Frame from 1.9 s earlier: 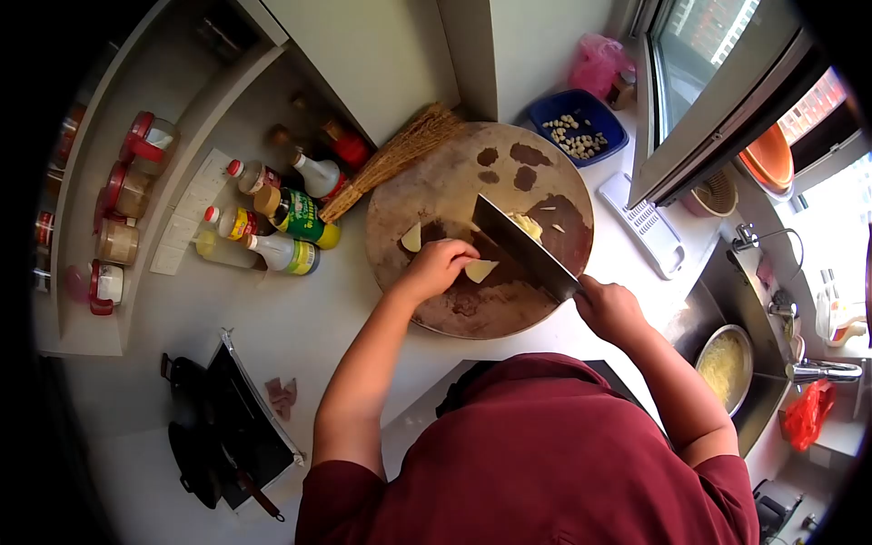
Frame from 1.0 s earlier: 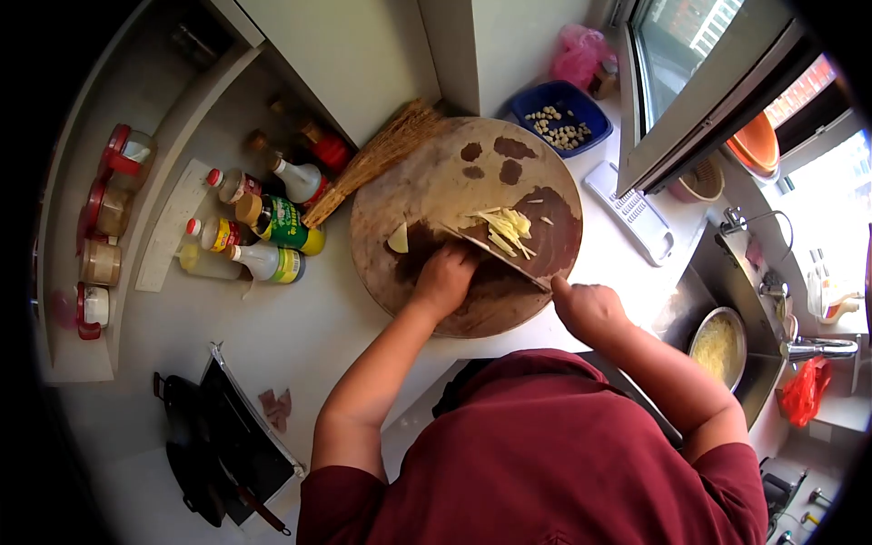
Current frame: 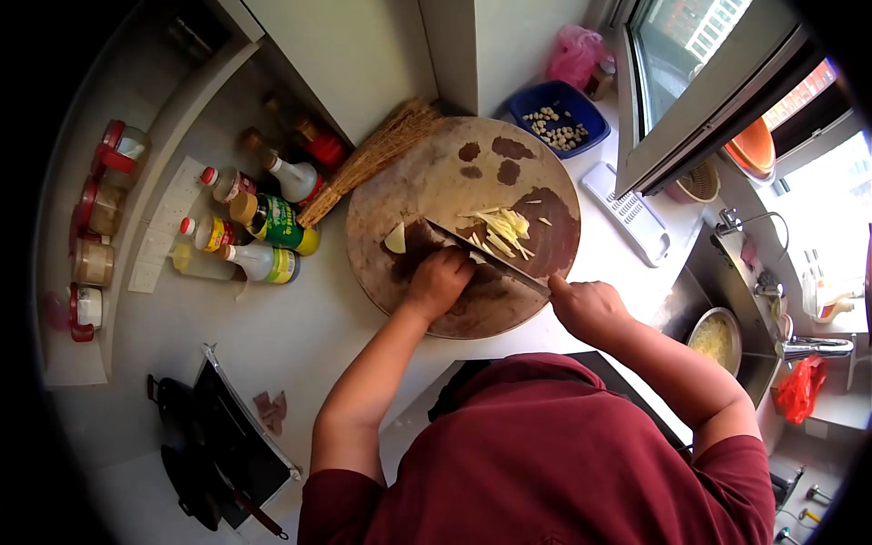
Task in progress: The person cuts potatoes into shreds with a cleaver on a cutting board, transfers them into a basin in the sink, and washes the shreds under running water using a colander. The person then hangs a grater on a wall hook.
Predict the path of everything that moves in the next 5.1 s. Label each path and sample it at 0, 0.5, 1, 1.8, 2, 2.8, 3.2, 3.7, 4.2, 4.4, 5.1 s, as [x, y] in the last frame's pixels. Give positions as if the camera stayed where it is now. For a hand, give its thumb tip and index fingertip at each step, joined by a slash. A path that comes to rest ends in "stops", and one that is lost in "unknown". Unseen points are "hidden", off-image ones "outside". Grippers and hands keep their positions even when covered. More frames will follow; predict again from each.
cleaver with red handle: [488, 255] [489, 261] [504, 244] [509, 229] [521, 222] [741, 400] [745, 403] [748, 402] [747, 406] [739, 405] [645, 332]
potato wedge: [395, 238] [395, 238] [396, 231] [455, 250] [452, 260] stops
left hand: [465, 272]/[470, 265] [461, 272]/[467, 264] [407, 251]/[418, 238] [465, 277]/[469, 261] [491, 298]/[502, 285] [731, 402]/[739, 396] [728, 413]/[732, 406] [735, 408]/[740, 406] [730, 393]/[738, 390] [738, 349]/[744, 345] [454, 296]/[461, 281]
right hand: [559, 297]/[564, 294] [560, 299]/[564, 294] [568, 294]/[572, 285] [587, 286]/[581, 267] [594, 288]/[581, 270] [724, 450]/[732, 437] [732, 447]/[737, 434] [735, 446]/[739, 432] [736, 451]/[742, 437] [732, 453]/[737, 440] [682, 392]/[683, 382]

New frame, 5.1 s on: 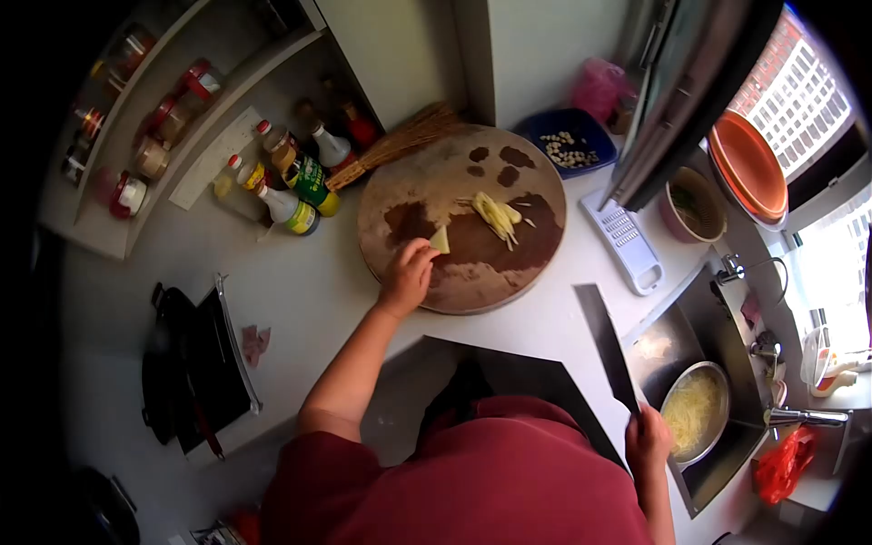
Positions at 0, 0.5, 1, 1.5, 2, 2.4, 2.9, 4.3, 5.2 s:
cleaver with red handle: [605, 343] [470, 246] [469, 245] [466, 244] [461, 237] [458, 231] [456, 232] [452, 240] [460, 237]
potato wedge: [439, 241] [458, 247] [461, 247] [457, 252] [457, 250] [458, 251] [459, 250] hidden hidden
left hand: [428, 265]/[436, 251] [436, 251]/[445, 246] [444, 249]/[449, 243] [441, 250]/[450, 244] [442, 249]/[451, 243] [444, 252]/[449, 247] [445, 248]/[449, 245] [436, 252]/[443, 248] [380, 199]/[387, 184]
right hand: [635, 417]/[637, 406] [514, 307]/[518, 300] [515, 305]/[522, 301] [509, 304]/[512, 298] [504, 294]/[509, 291] [499, 290]/[505, 288] [501, 290]/[506, 287] [492, 297]/[496, 295] [521, 302]/[512, 277]

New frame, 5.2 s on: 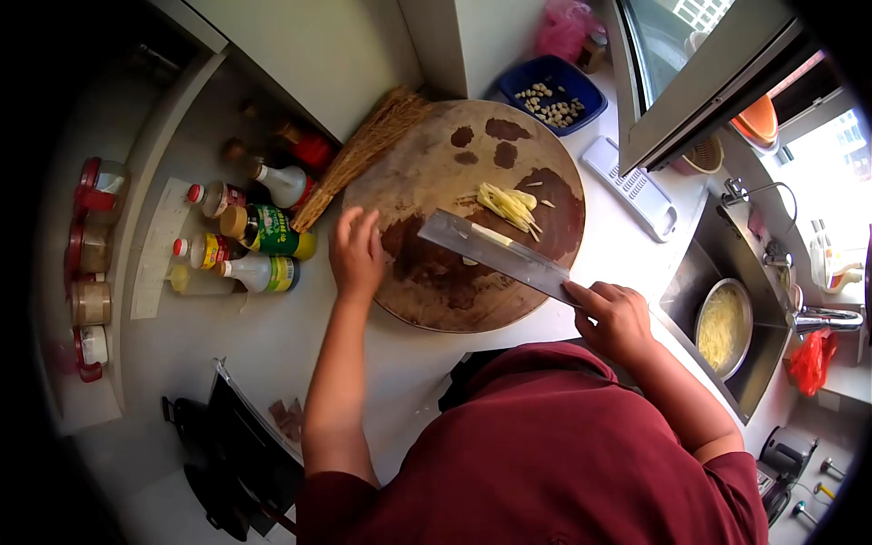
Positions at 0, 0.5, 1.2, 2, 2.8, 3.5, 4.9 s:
cleaver with red handle: [493, 255] [521, 259] [588, 274] [575, 218] [497, 256] [706, 355] [682, 325]
straw brush: [358, 153] [370, 151] [469, 187] [418, 260] [451, 278] [688, 340] [479, 350]
pile of potato shreds: [508, 207] [508, 207] [508, 207] [508, 207] [484, 235] [726, 336] hidden
left hand: [371, 231]/[374, 212] [354, 187]/[334, 158] [440, 215]/[450, 170] [412, 259]/[403, 240] [435, 274]/[443, 279] [690, 339]/[685, 318] [502, 365]/[460, 349]
right hand: [584, 309]/[569, 288] [618, 300]/[596, 281] [649, 316]/[643, 305] [617, 271]/[614, 274] [511, 324]/[513, 328] [686, 399]/[684, 400] [700, 396]/[697, 379]

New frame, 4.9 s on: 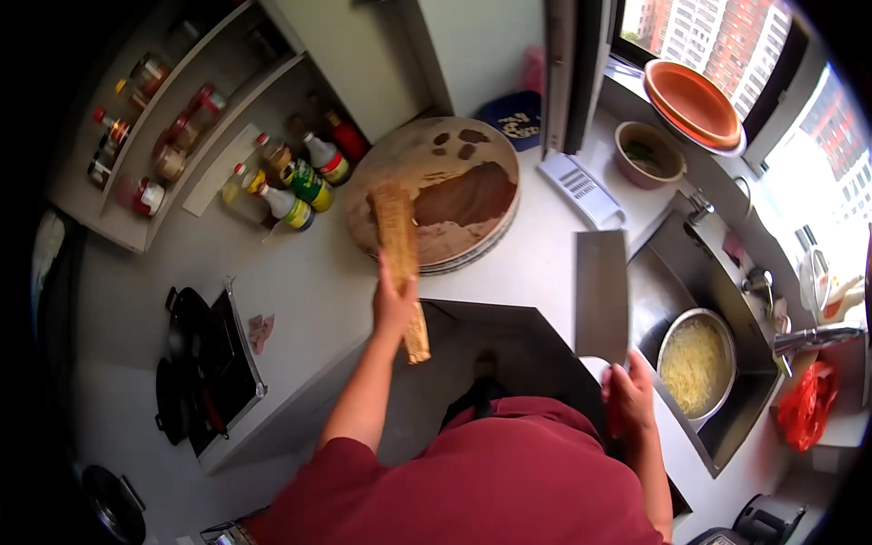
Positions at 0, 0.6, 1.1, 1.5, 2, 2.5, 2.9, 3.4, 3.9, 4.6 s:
cleaver with red handle: [601, 296] [445, 247] [659, 332] [735, 435] [719, 365] [464, 166] [449, 151] [455, 155] [455, 155] hidden
straw brush: [401, 270] [409, 269] [624, 311] [698, 351] [635, 320] [389, 188] [388, 159] [388, 172] stops
left hand: [410, 278]/[379, 249] [400, 276]/[381, 249] [603, 345]/[633, 305] [693, 364]/[717, 352] [619, 355]/[637, 309] [393, 198]/[373, 168] [385, 186]/[375, 166] [626, 320]/[643, 314] [671, 394]/[697, 372] [691, 370]/[698, 362]
right hand: [612, 367]/[612, 350] [453, 291]/[450, 287] [649, 391]/[648, 383] [714, 468]/[714, 465] [692, 446]/[706, 415] [477, 212]/[465, 189] [473, 205]/[477, 204] [694, 401]/[699, 396] [685, 408]/[691, 374] [701, 382]/[703, 370]

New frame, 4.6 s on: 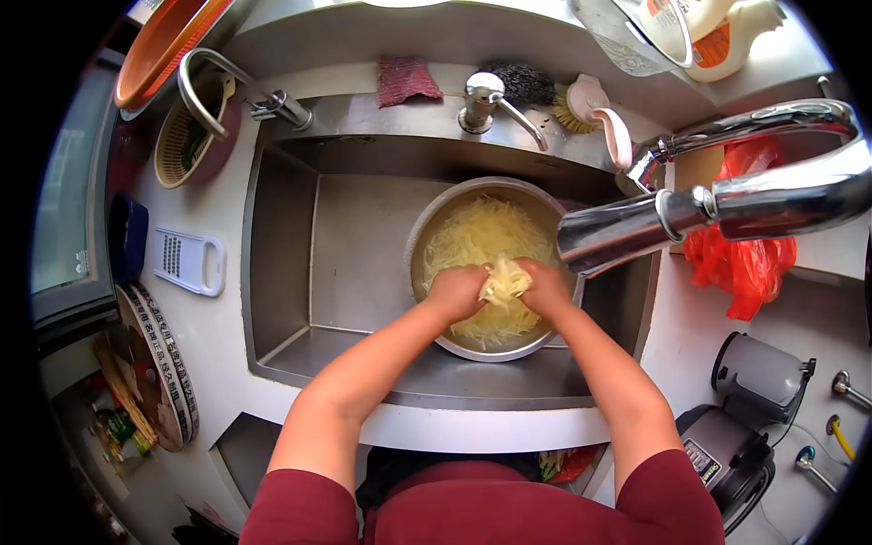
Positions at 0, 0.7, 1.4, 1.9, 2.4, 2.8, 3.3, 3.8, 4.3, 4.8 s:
left hand: [483, 295]/[488, 273] [479, 296]/[474, 231] [482, 270]/[465, 247] [464, 317]/[481, 263] [492, 286]/[473, 254] [471, 283]/[480, 226] [487, 279]/[472, 260] [469, 324]/[482, 264] [470, 305]/[473, 283] [501, 324]/[491, 321]
right hand: [519, 289]/[513, 268] [501, 294]/[490, 230] [518, 262]/[525, 253] [505, 328]/[493, 273] [522, 266]/[528, 254] [507, 282]/[492, 232] [513, 263]/[519, 254] [507, 318]/[494, 260] [517, 306]/[509, 272] [570, 312]/[568, 292]

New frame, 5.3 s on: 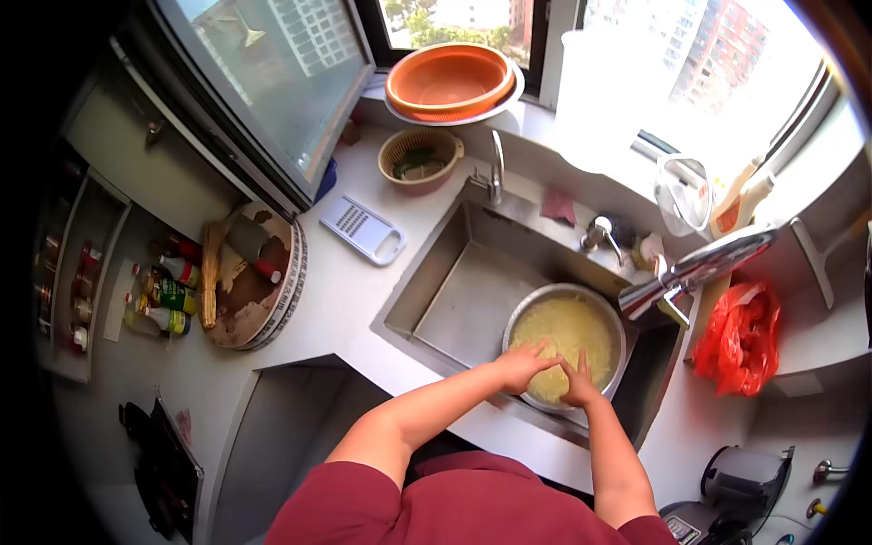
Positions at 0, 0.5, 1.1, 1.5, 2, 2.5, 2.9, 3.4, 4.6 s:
steel basin of potato shreds: [564, 347] [564, 347] [564, 347] [564, 347] [564, 347] [564, 347] [564, 347] [562, 350] [543, 348]
orange plastic colander: [450, 80] [448, 82] [448, 73] [380, 39] [382, 261] [425, 290] [417, 283] [394, 257] [396, 327]
left hand: [531, 366]/[550, 355] [423, 116]/[430, 109] [431, 84]/[435, 80] [305, 101]/[307, 95] [326, 291]/[346, 277] [349, 287]/[362, 290] [344, 268]/[361, 272] [321, 261]/[331, 256] [349, 380]/[352, 357]
right hand: [567, 385]/[564, 362] [547, 391]/[551, 391] [533, 392]/[539, 390] [530, 375]/[530, 374] [564, 302]/[530, 305] [532, 280]/[497, 293] [530, 287]/[516, 299] [582, 378]/[595, 372] [579, 386]/[577, 379]

